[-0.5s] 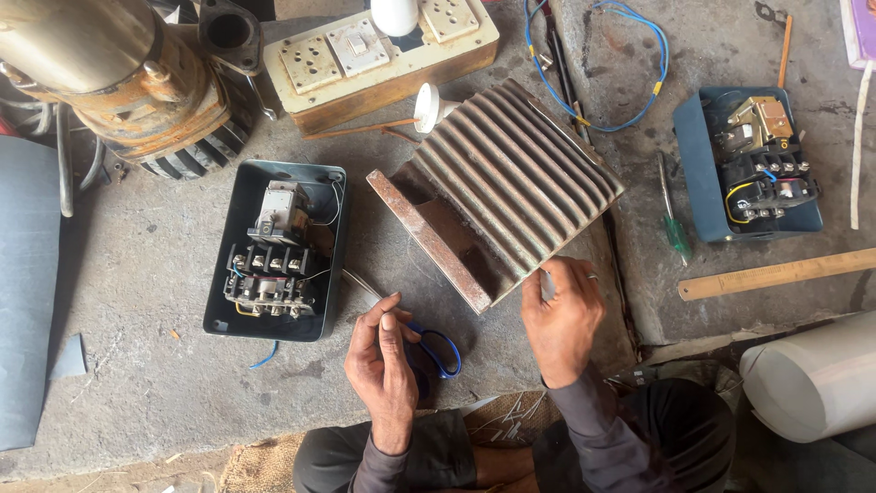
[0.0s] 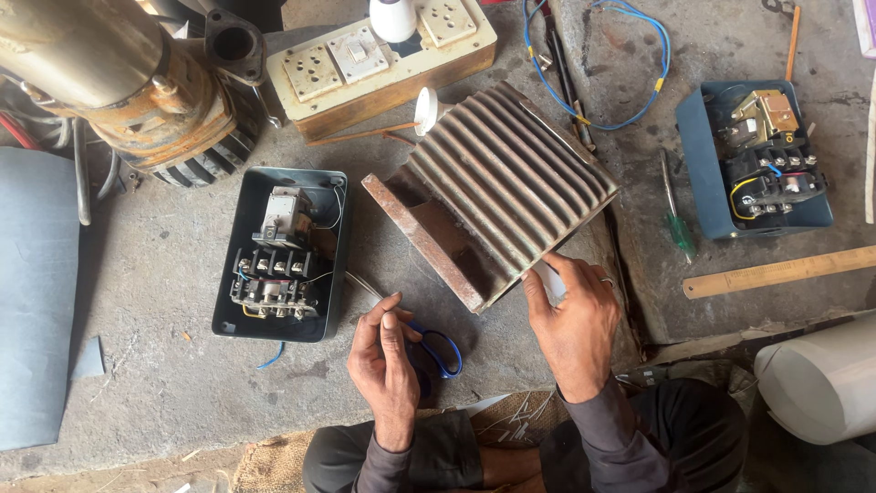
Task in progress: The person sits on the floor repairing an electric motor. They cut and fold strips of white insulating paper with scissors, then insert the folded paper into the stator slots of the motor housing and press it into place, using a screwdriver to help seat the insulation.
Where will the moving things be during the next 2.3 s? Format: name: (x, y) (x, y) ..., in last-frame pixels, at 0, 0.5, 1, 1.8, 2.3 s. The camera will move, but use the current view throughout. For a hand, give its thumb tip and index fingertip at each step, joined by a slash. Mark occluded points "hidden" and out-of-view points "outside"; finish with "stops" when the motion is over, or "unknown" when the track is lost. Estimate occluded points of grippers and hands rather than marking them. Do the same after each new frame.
left hand: (389, 318)/(397, 298) (360, 264)/(366, 231) (403, 214)/(401, 178) (369, 214)/(377, 193) (390, 230)/(390, 204)
right hand: (529, 272)/(547, 258) (518, 269)/(531, 257) (515, 269)/(526, 265) (509, 271)/(521, 262) (512, 271)/(528, 266)

